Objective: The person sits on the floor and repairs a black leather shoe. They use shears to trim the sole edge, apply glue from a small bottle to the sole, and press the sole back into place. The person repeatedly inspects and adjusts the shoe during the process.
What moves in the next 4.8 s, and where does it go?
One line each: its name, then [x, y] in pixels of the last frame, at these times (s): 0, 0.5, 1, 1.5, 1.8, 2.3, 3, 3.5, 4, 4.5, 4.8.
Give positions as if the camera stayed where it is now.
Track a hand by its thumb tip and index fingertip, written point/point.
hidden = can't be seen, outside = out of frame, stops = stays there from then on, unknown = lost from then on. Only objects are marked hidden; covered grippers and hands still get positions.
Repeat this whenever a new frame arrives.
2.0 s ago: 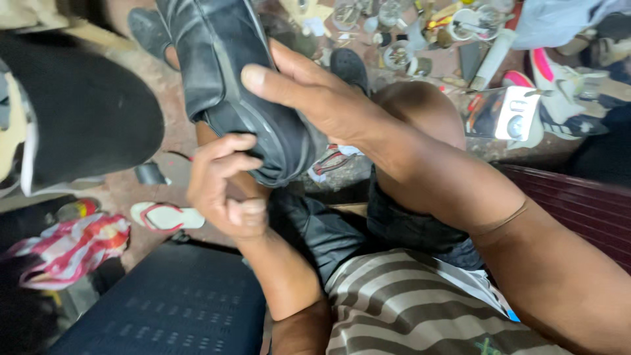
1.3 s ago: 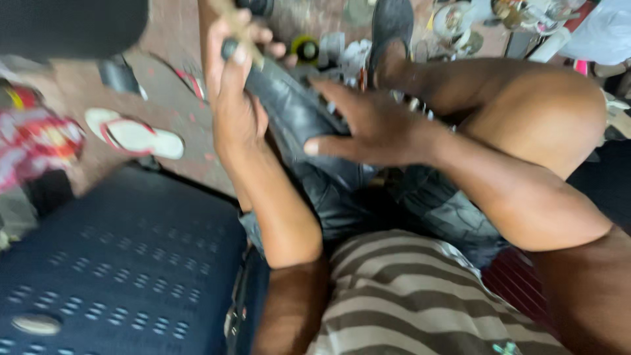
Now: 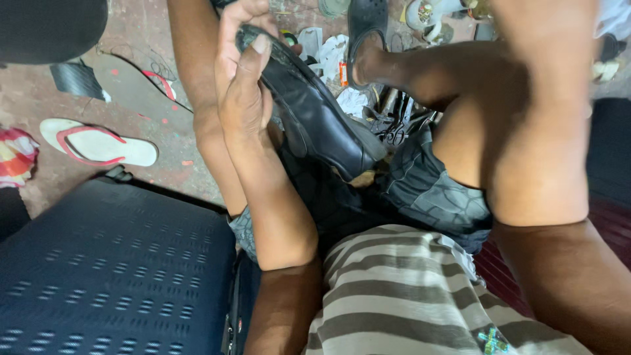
black leather shoe: [311, 108] [333, 106] [328, 98] [333, 100] [334, 96] [339, 104] [339, 112] [342, 114] [361, 120] [370, 123] [355, 113]
left hand: [266, 43]/[262, 18] [280, 31]/[273, 8] [307, 66]/outside [308, 58]/outside [309, 54]/outside [327, 53]/[313, 3] [316, 60]/[316, 17] [306, 64]/[313, 23] [313, 73]/[308, 55] [327, 65]/[320, 51] [305, 80]/[297, 50]
right hand: [444, 19]/outside [331, 76]/[321, 25] [319, 78]/[311, 23] [330, 58]/[316, 18] [335, 54]/[317, 21] [339, 61]/[319, 23] [335, 66]/[313, 25] [332, 70]/[319, 33] [347, 54]/[321, 53] [352, 56]/[331, 59] [348, 69]/[325, 50]

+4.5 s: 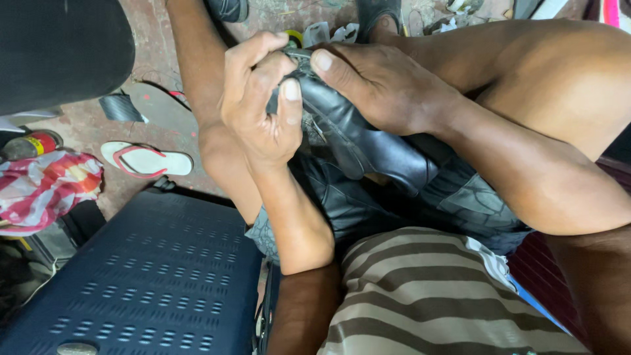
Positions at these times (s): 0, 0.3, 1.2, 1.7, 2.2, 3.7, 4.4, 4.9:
black leather shoe: [353, 126] [336, 118] [333, 90] [323, 51] [297, 58] [384, 232] [433, 213] [435, 200]
left hand: [293, 75]/[289, 60] [272, 94]/[265, 64] [291, 71]/[291, 62] [323, 127]/[314, 74] [323, 140]/[305, 53] [320, 257]/[308, 222] [400, 209]/[380, 195] [425, 202]/[400, 179]
right hand: [321, 61]/[311, 62] [320, 74]/[303, 54] [329, 39]/outside outside [301, 40]/outside [346, 224]/[293, 192] [423, 204]/[374, 166] [427, 198]/[407, 150]

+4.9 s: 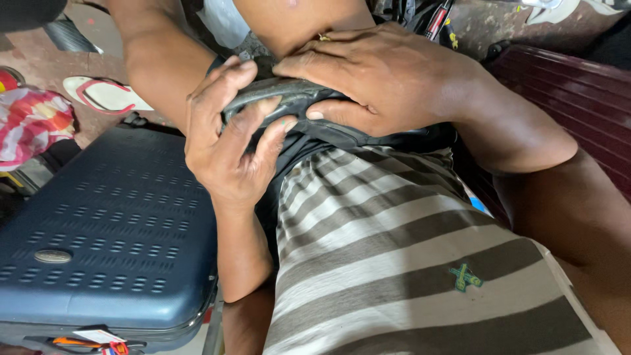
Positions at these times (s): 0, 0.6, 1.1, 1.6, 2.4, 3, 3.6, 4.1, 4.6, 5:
black leather shoe: [320, 116] [330, 110] [331, 109] [336, 105] [342, 105] [339, 101] [340, 97] [341, 104] [345, 105] [340, 104]
left hand: [305, 119]/[272, 95] [309, 101]/[283, 82] [311, 91]/[282, 77] [304, 89]/[279, 75] [314, 91]/[270, 86] [318, 86]/[282, 69] [321, 92]/[291, 71] [315, 94]/[289, 78] [329, 98]/[294, 87] [298, 92]/[263, 81]
right hand: [316, 117]/[288, 64] [319, 101]/[303, 47] [318, 99]/[302, 48] [323, 99]/[315, 55] [327, 97]/[301, 53] [329, 96]/[305, 44] [328, 97]/[308, 43] [329, 103]/[303, 50] [330, 99]/[301, 47] [338, 101]/[308, 46]

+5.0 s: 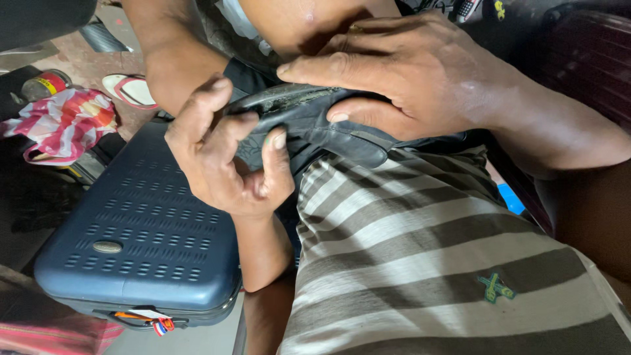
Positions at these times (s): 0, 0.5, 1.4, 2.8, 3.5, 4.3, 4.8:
black leather shoe: [330, 128] [324, 123] [308, 127] [303, 129] [333, 111] [328, 115] [335, 122]
left hand: [284, 120]/[246, 112] [278, 135]/[221, 124] [230, 147]/[207, 133] [251, 131]/[252, 98] [237, 120]/[269, 98] [234, 114]/[271, 90] [256, 150]/[280, 102]
right hand: [329, 124]/[292, 71] [334, 124]/[295, 69] [314, 132]/[274, 75] [299, 141]/[276, 108] [288, 129]/[284, 107] [286, 131]/[276, 98] [306, 137]/[297, 90]

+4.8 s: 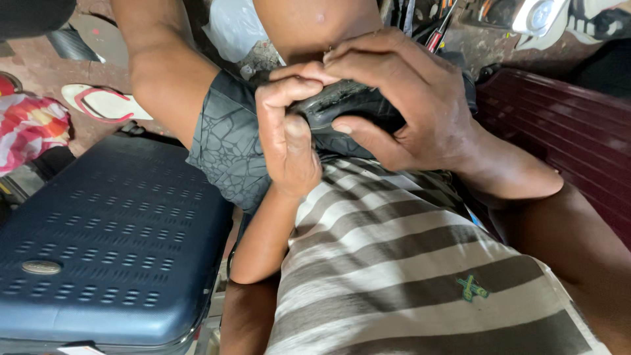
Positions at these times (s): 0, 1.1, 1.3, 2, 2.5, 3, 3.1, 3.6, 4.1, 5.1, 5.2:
black leather shoe: [367, 106] [380, 110] stops
left hand: [293, 125]/[312, 90] [327, 141]/[324, 98] [326, 144]/[324, 100] [337, 148]/[323, 103] [339, 152]/[327, 104] [334, 139]/[327, 98] [335, 138]/[328, 101] [337, 130]/[325, 101] [332, 133]/[327, 101] [322, 131]/[324, 95] [325, 134]/[324, 96]
right hand: [336, 121]/[342, 70] [336, 126]/[353, 114] [333, 128]/[350, 114] [343, 117]/[355, 111] [343, 129]/[355, 118] [345, 120]/[353, 115] [346, 121]/[355, 116] [343, 110]/[355, 109] [340, 114]/[354, 105] [336, 129]/[341, 111] [340, 126]/[343, 111]

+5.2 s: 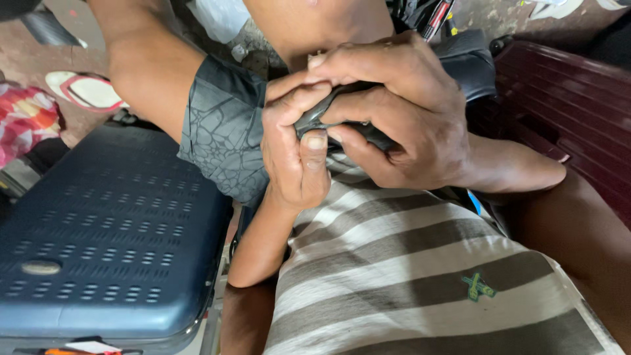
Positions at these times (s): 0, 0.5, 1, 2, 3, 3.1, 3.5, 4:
black leather shoe: [377, 106] [381, 101] [383, 104] [381, 100] [385, 102] [383, 102] [386, 103] [393, 104]
left hand: [315, 132]/[314, 90] [321, 136]/[322, 95] [322, 135]/[323, 94] [314, 130]/[320, 79] [321, 119]/[323, 79] [320, 120]/[324, 81] [320, 124]/[324, 84] [332, 119]/[329, 86]
right hand: [332, 122]/[333, 107] [334, 131]/[347, 120] [344, 127]/[362, 120] [339, 107]/[360, 75] [340, 109]/[351, 100] [345, 105]/[350, 98] [330, 103]/[357, 98] [336, 109]/[363, 98]

